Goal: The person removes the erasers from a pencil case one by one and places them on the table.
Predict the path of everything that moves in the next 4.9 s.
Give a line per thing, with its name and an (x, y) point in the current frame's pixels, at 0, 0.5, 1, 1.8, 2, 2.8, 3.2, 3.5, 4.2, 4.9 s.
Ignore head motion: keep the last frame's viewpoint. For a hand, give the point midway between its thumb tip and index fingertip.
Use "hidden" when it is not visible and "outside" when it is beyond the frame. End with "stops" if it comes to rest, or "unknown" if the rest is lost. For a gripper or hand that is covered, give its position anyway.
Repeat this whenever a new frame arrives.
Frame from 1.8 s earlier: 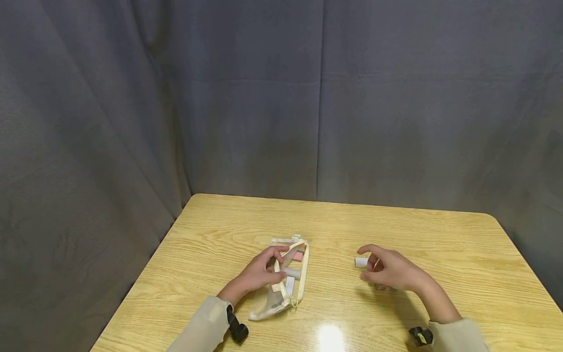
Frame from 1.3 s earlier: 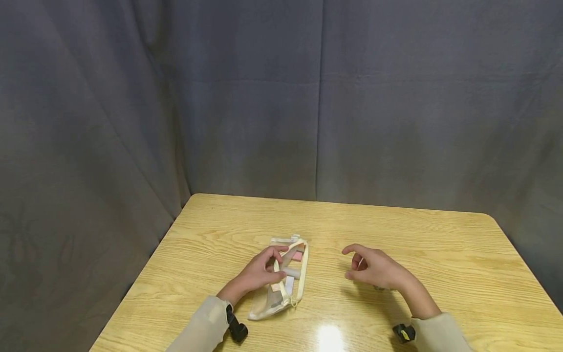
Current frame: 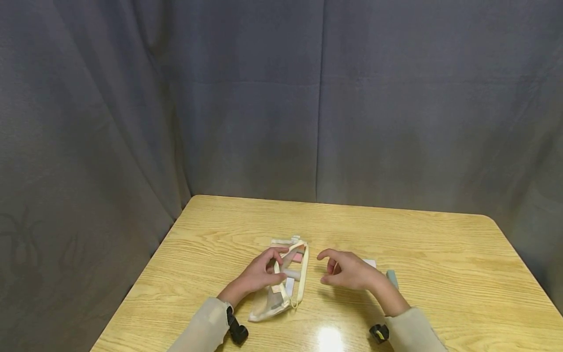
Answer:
light gray eraser: (292, 274) (292, 274) (292, 274) (292, 274) (292, 274) (292, 274) (291, 274) (294, 273) (304, 263) (325, 258)
right hand: (318, 264) (310, 265) (304, 267) (298, 271) (298, 272) (298, 274) (298, 272) (301, 270) (308, 260) (327, 254)

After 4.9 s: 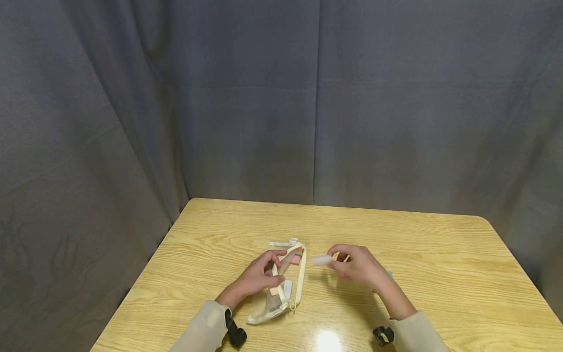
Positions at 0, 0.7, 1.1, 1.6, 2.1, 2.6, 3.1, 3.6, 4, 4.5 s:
light gray eraser: (323, 260) (350, 251) (368, 252) (381, 254) (388, 255) (388, 262) stops
right hand: (326, 256) (352, 249) (369, 251) (381, 251) (387, 254) (387, 259) (390, 260) (388, 255) (377, 251) (354, 254)

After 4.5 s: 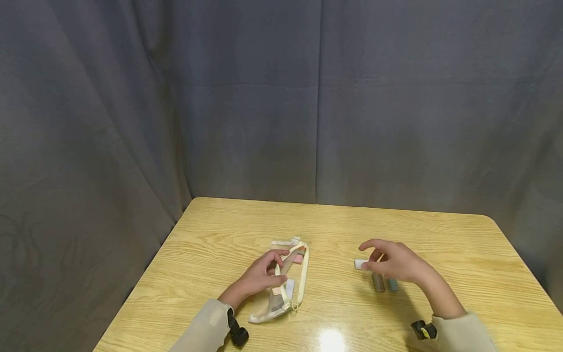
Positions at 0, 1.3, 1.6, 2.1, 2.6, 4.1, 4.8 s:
white eraser: (289, 288) (289, 288) (289, 288) (289, 288) (289, 288) (290, 286) (298, 279)
right hand: (356, 253) (305, 270) (298, 274) (292, 278) (292, 283) (293, 283) (300, 275)

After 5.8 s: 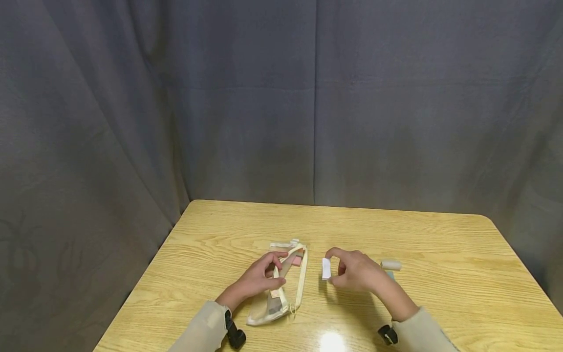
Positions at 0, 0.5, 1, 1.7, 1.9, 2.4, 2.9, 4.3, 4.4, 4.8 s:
white eraser: (326, 269) (345, 264) (362, 261) (389, 268) (394, 271) (405, 276) (407, 280) stops
right hand: (327, 265) (343, 260) (360, 259) (384, 265) (389, 267) (398, 271) (401, 275) (402, 268) (402, 265) (394, 259)

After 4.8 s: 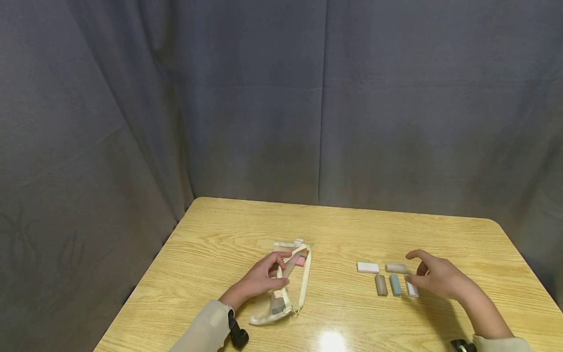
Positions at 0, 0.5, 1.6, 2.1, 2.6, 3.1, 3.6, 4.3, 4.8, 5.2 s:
right hand: (399, 261) (380, 258) (345, 256) (334, 256) (326, 256) (315, 259) (306, 259) (299, 261) stops

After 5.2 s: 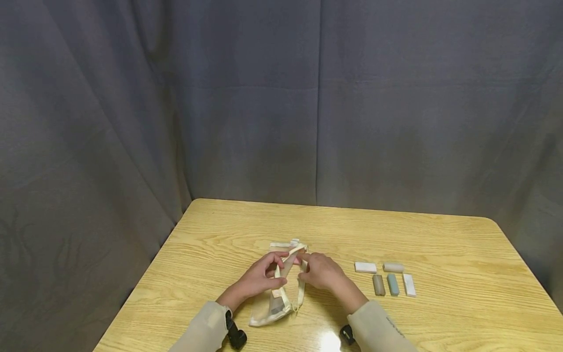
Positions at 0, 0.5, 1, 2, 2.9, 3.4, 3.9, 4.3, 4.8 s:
pink eraser: (295, 261) (295, 261) (296, 263) (296, 264) (299, 264) (303, 265) (308, 263) (315, 266) (329, 269)
right hand: (299, 261) (300, 262) (301, 261) (299, 263) (304, 263) (310, 263) (315, 261) (321, 263) (334, 265)

